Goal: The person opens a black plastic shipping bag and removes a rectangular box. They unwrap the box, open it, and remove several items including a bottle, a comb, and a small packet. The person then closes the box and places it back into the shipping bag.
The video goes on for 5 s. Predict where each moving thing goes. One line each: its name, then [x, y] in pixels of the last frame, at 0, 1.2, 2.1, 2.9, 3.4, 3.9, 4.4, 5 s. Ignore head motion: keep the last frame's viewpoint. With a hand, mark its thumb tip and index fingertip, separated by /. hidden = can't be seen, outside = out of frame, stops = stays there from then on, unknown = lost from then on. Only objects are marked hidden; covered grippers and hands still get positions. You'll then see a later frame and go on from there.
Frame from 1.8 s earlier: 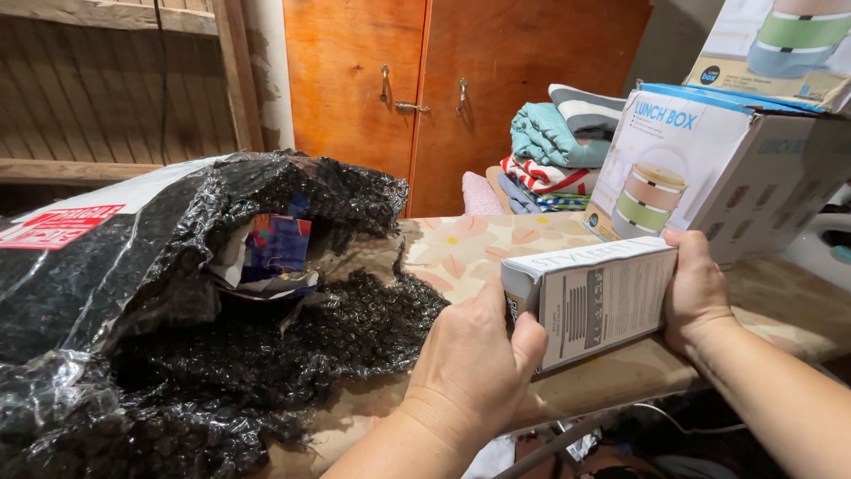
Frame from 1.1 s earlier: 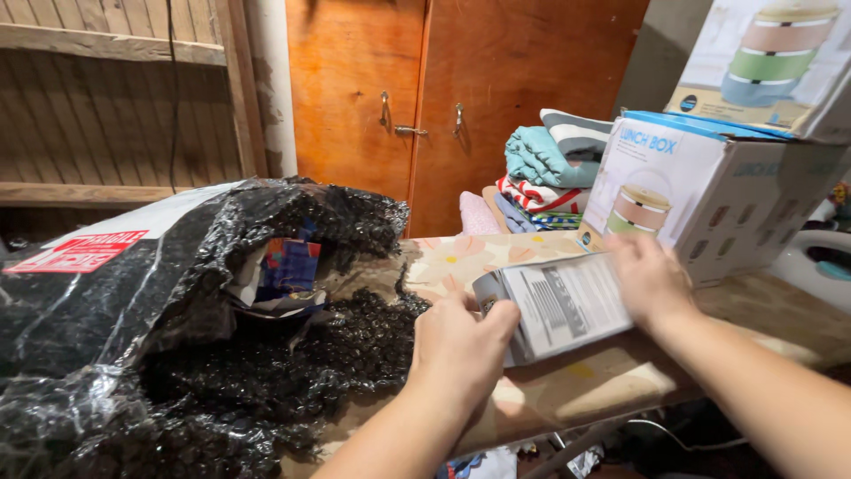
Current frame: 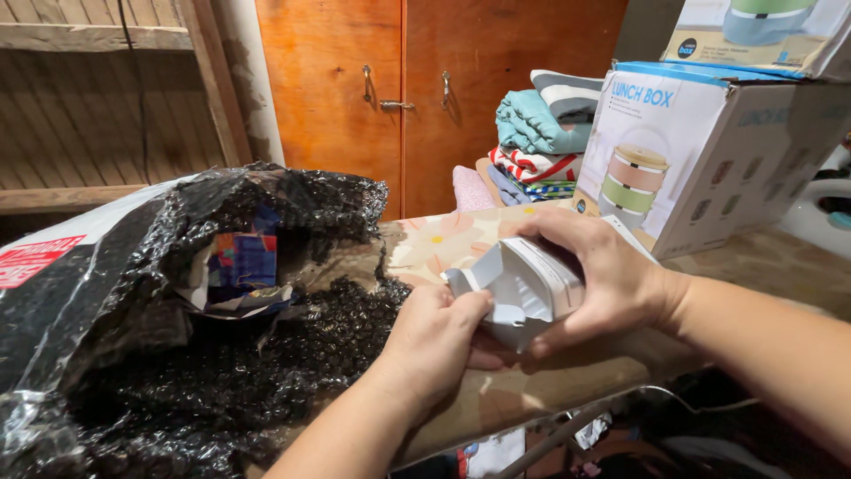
hair color carton: [545, 277] [554, 242] [556, 182] [488, 270] [489, 284] [557, 300] [573, 248] [540, 299]
left hand: [491, 293]/[511, 312] [514, 191]/[498, 195] [547, 41]/[529, 83] [668, 320]/[632, 293] [708, 381]/[663, 367] [501, 324]/[500, 323] [547, 348]/[520, 310] [505, 309]/[496, 322]
right hand: [534, 354]/[508, 242] [573, 296]/[522, 191] [663, 200]/[645, 197] [630, 380]/[629, 360] [459, 282]/[439, 224] [525, 243]/[570, 229] [544, 359]/[486, 338] [596, 388]/[472, 251]

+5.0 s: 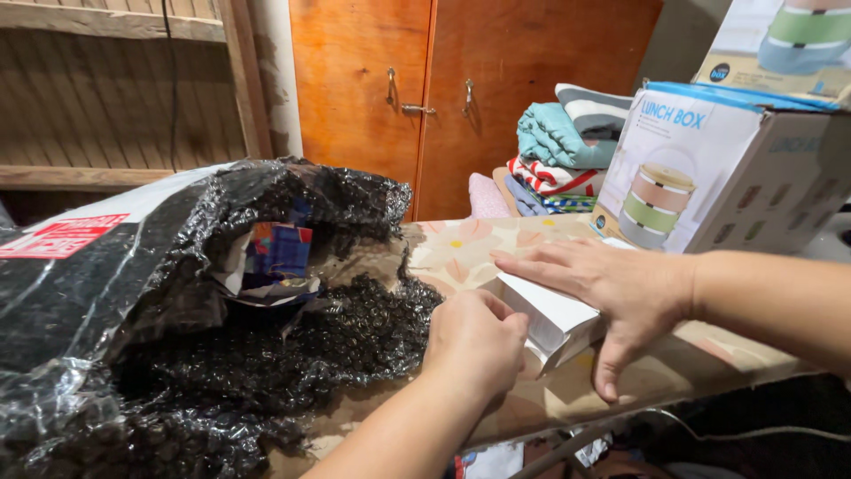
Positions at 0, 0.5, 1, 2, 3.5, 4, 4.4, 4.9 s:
hair color carton: [558, 309] [560, 309] [591, 315] [588, 306] [596, 325] [602, 329] [596, 329] [591, 318]
white plastic tray: hidden hidden hidden [533, 312] [541, 364] [540, 363] [538, 359] [520, 332]
left hand: [523, 316]/[513, 329] [513, 305]/[510, 303] [520, 293]/[506, 314] [547, 334]/[528, 282] [528, 301]/[505, 310] [527, 305]/[528, 322] [525, 313]/[525, 333] [507, 283]/[506, 293]
right hand: [611, 399]/[495, 258] [546, 383]/[504, 247] [544, 391]/[535, 244] [566, 381]/[523, 241] [574, 396]/[523, 277] [581, 405]/[530, 275] [581, 407]/[521, 280] [582, 395]/[526, 269]

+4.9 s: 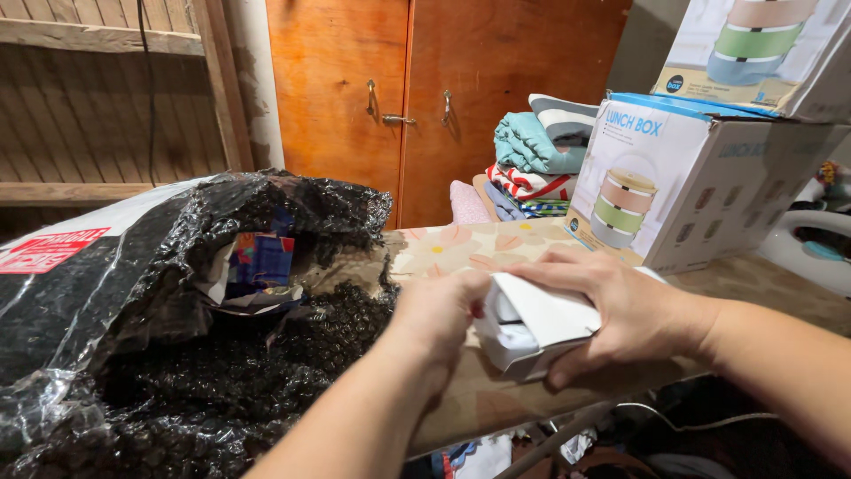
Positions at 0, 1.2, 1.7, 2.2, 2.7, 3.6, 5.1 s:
hair color carton: [565, 317] [644, 274] [652, 289] [628, 279] stops
white plastic tray: [500, 333] [516, 280] [501, 304] [504, 304] [490, 307] [489, 306] [507, 329]
white developer bottle: hidden [531, 268] [504, 289] [507, 287] [506, 289] [665, 140] [410, 278]
hair color tube with black cap: hidden [535, 301] [507, 319] [495, 320] stops
left hand: [486, 286]/[486, 296] [443, 267]/[425, 268] [411, 289]/[394, 290] [413, 290]/[396, 292] [412, 283]/[397, 293] [394, 283]/[387, 293] [437, 325]/[400, 299]
right hand: [559, 391]/[503, 272] [627, 343]/[599, 242] [636, 339]/[602, 247] [593, 270]/[598, 254] [540, 303]/[560, 289] [696, 94]/[644, 111] [457, 310]/[437, 306]

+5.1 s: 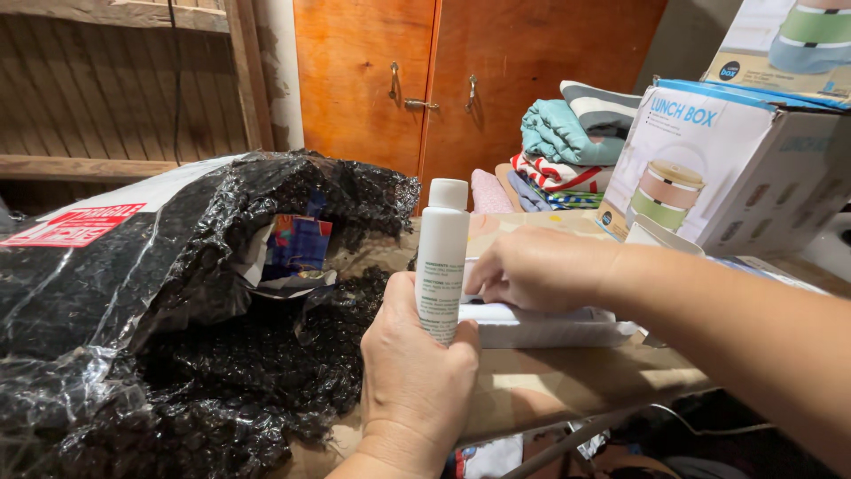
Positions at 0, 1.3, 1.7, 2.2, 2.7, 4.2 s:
white developer bottle: [441, 266] [455, 218] [476, 251] [450, 269] [417, 250] [486, 260]
black tint brush comb: hidden [638, 156] [625, 195] [584, 229] [558, 265] [588, 282]
left hand: [471, 316]/[432, 287] [449, 224]/[461, 227] [438, 231]/[495, 231] [501, 229]/[497, 232] [486, 250]/[460, 240] [449, 223]/[506, 230]
right hand: [487, 301]/[466, 296] [659, 99]/[639, 116] [708, 198]/[666, 190] [657, 248]/[625, 231] [638, 296]/[591, 275] [559, 333]/[545, 337]

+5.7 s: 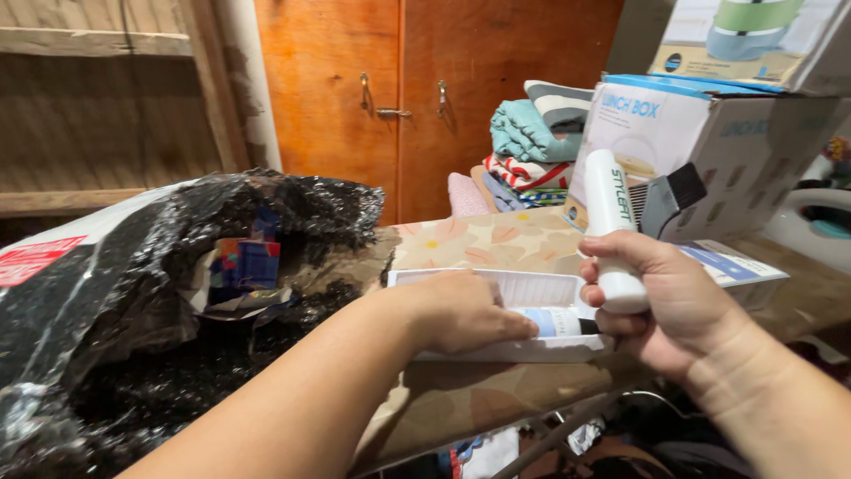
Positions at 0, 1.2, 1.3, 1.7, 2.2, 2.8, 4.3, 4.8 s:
white developer bottle: [613, 232] [638, 214] [629, 220] [631, 257] [576, 292] [574, 287] [616, 230] [632, 221]
black tint brush comb: [654, 220] [681, 209] [675, 209] [682, 259] [625, 289] [624, 270] [655, 191] [676, 183]
hair color tube with black cap: [532, 322] [472, 248] [472, 249] [480, 174] [428, 176] [406, 212] [566, 247] [579, 237]
white Stylefit sachet: hidden [449, 332] [449, 332] [449, 332] [449, 332] [449, 332] [459, 326] [452, 276]
left hand: [529, 333]/[488, 330] [490, 250]/[499, 226] [492, 250]/[502, 229] [502, 186]/[449, 170] [506, 204]/[513, 245] [337, 103]/[386, 129] [426, 333]/[429, 319] [463, 283]/[453, 266]
right hand: [595, 241]/[595, 248] [628, 226]/[598, 232] [608, 242]/[585, 250] [584, 236]/[569, 239] [541, 264]/[512, 261] [529, 296]/[514, 302] [589, 246]/[554, 254] [605, 236]/[567, 230]

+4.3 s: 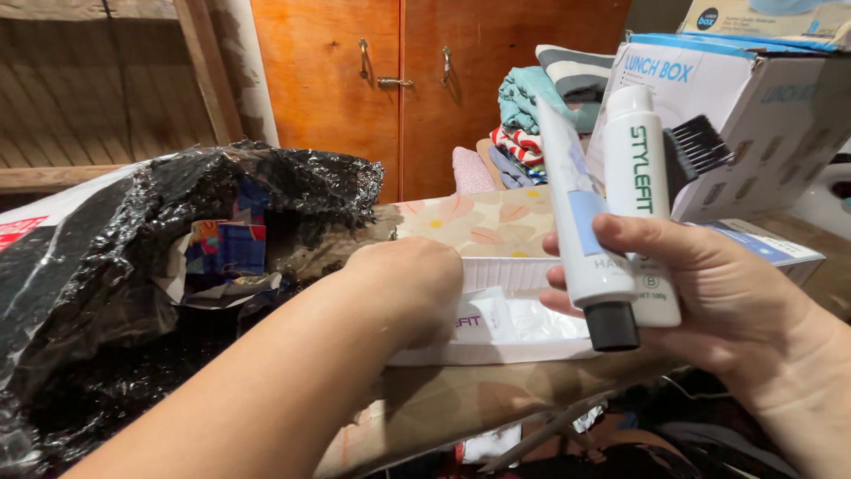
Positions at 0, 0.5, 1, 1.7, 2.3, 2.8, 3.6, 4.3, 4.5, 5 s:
white developer bottle: [641, 206] [661, 196] [747, 167] [823, 94] [817, 113] [751, 225] [757, 228] [788, 168] [801, 187] [798, 195]
black tint brush comb: [689, 162] [716, 152] [811, 115] hidden hidden [803, 143] [828, 135] hidden hidden hidden
hair color tube with black cap: [585, 226] [601, 215] [669, 188] [776, 162] [769, 173] [682, 236] [672, 237] [699, 177] [730, 175] [746, 177]
white Stylefit sachet: [465, 319] [458, 263] [514, 252] [523, 237] [462, 271] [475, 302] [486, 286] [361, 166] [403, 234] [420, 175]
left hand: [429, 318]/[432, 302] [469, 266]/[457, 246] [529, 205]/[527, 197] [502, 265]/[520, 236] [453, 230]/[452, 213] [463, 248]/[467, 244] [477, 246]/[458, 166] [357, 174]/[374, 184] [394, 235]/[395, 246] [383, 192]/[371, 227]
right hand: [611, 225]/[569, 232] [630, 213]/[584, 207] [703, 185]/[637, 211] [803, 126]/[727, 166] [804, 141]/[704, 192] [737, 254]/[644, 272] [705, 280]/[624, 291] [724, 191]/[656, 219] [753, 178]/[675, 207] [760, 182]/[690, 213]

